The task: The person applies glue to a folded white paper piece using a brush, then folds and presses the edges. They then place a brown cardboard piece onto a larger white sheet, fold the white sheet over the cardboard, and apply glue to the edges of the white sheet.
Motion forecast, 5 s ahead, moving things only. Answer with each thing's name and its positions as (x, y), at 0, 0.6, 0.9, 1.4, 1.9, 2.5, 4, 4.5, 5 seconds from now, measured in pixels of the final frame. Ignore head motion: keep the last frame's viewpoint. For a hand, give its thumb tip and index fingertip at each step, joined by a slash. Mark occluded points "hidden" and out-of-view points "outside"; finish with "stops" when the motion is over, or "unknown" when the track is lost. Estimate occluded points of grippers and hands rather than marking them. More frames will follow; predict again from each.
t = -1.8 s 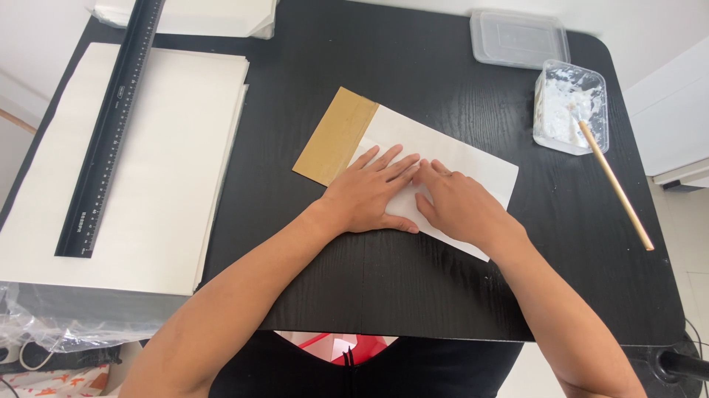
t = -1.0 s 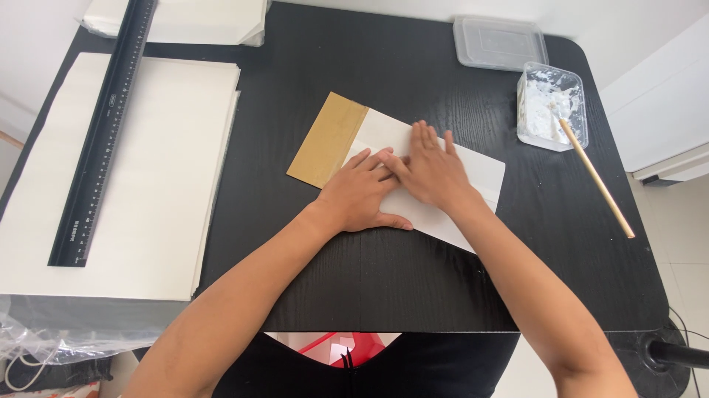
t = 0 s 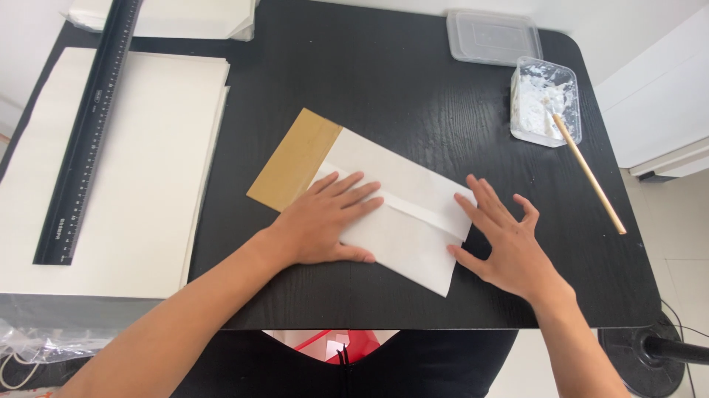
wooden-handled glue brush: (584, 167) (584, 167) (584, 167) (620, 138) (636, 64) (622, 56) (617, 61) (627, 71) (625, 71)
left hand: (377, 262)/(382, 201) (368, 230)/(380, 208) (383, 197)/(380, 179) (392, 182)/(376, 168) (387, 174)/(368, 162) (381, 168)/(368, 159) stops
right hand: (452, 247)/(455, 197) (489, 179)/(491, 179) (504, 187)/(525, 172) (618, 133)/(623, 131) (642, 55)/(622, 75) (619, 58)/(609, 67) (596, 67)/(590, 78) (619, 73)/(612, 84) (615, 72)/(602, 92)

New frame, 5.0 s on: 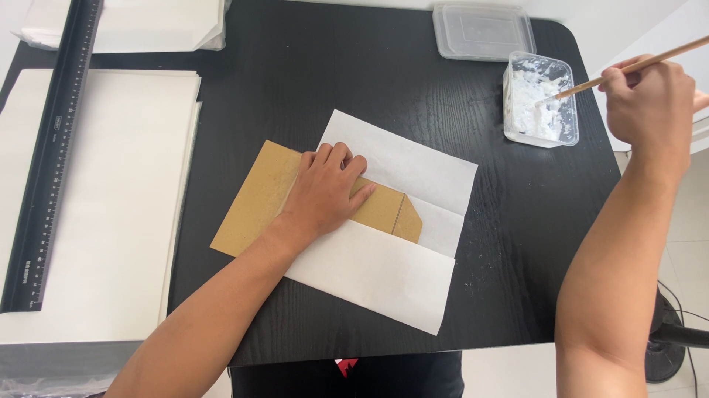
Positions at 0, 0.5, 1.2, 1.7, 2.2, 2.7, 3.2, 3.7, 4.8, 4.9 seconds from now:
wooden-handled glue brush: (627, 71) (623, 71) (549, 49) (488, 84) (458, 116) (442, 136) (440, 137) (441, 139) (466, 150) (469, 151)
left hand: (370, 184)/(355, 175) (369, 185)/(354, 175) (371, 185)/(358, 166) (373, 183)/(357, 147) (374, 187)/(364, 154) stops
right hand: (616, 69)/(601, 90) (617, 68)/(603, 84) (571, 31)/(547, 50) (455, 82)/(448, 87) (451, 102)/(445, 106) (432, 123)/(427, 126) (426, 123)/(423, 128) (425, 125)/(423, 130) (447, 139)/(445, 139) (449, 141)/(446, 140)

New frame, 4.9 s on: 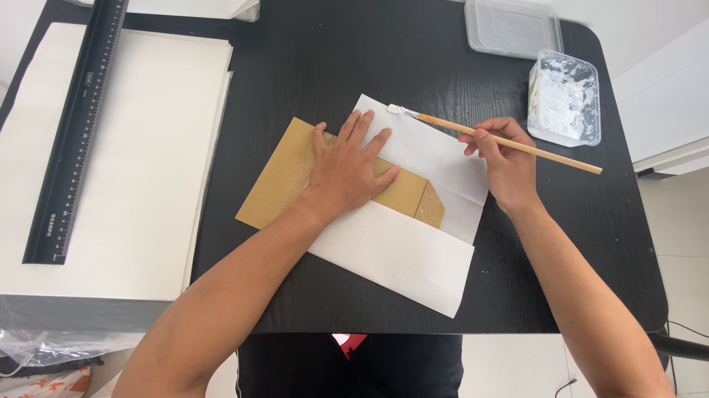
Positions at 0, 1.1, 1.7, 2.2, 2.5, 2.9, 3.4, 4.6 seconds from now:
wooden-handled glue brush: (495, 139) (520, 155) (529, 161) (539, 166) (546, 171) (555, 177) (568, 186) (627, 187)
right hand: (476, 127)/(473, 127) (499, 148)/(494, 140) (511, 151)/(503, 146) (519, 157)/(511, 150) (525, 164)/(522, 161) (534, 171)/(529, 166) (547, 180)/(542, 174) (631, 194)/(621, 186)

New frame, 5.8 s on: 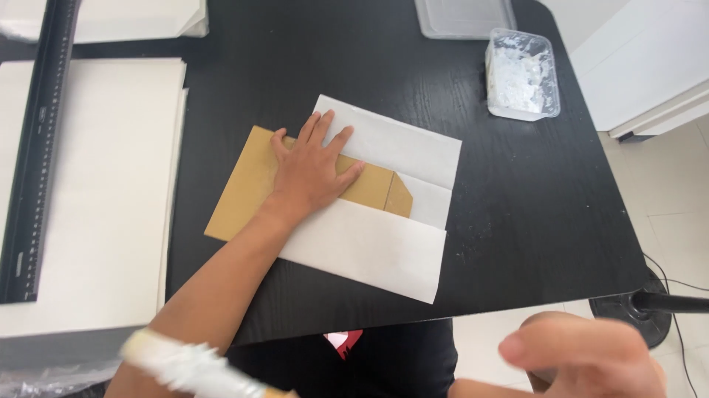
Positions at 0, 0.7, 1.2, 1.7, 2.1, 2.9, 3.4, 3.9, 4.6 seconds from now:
wooden-handled glue brush: hidden (635, 47) (619, 36) (617, 37) (618, 39) (550, 25) (604, 49) (608, 36) (590, 3)

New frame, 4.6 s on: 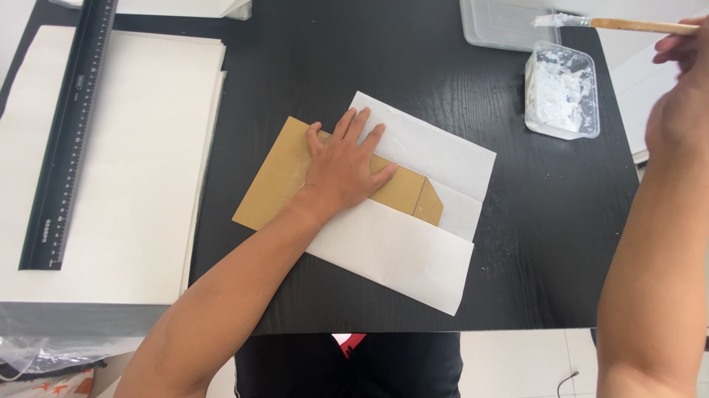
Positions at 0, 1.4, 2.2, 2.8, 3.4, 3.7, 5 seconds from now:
wooden-handled glue brush: (648, 27) (476, 102) (473, 109) (483, 114) (478, 111) (473, 107) (489, 120)
right hand: (708, 26)/(683, 26) (437, 88)/(439, 99) (435, 99)/(438, 103) (443, 105)/(444, 106) (440, 102)/(441, 104) (440, 96)/(441, 96) (451, 112)/(454, 109)

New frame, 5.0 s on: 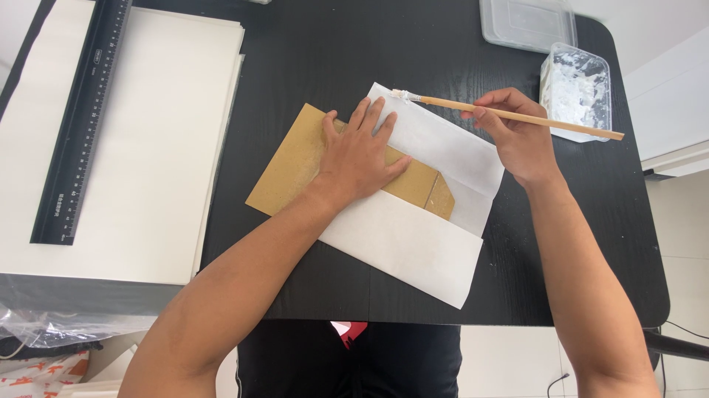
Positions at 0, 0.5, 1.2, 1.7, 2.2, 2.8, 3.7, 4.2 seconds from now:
wooden-handled glue brush: (507, 115) (522, 121) (535, 128) (522, 124) (533, 123) (503, 109) (531, 124) (545, 135)
right hand: (470, 106)/(472, 103) (483, 112)/(485, 108) (498, 118)/(499, 113) (481, 114)/(483, 110) (495, 111)/(496, 109) (467, 100)/(467, 99) (494, 112)/(494, 113) (509, 123)/(507, 123)

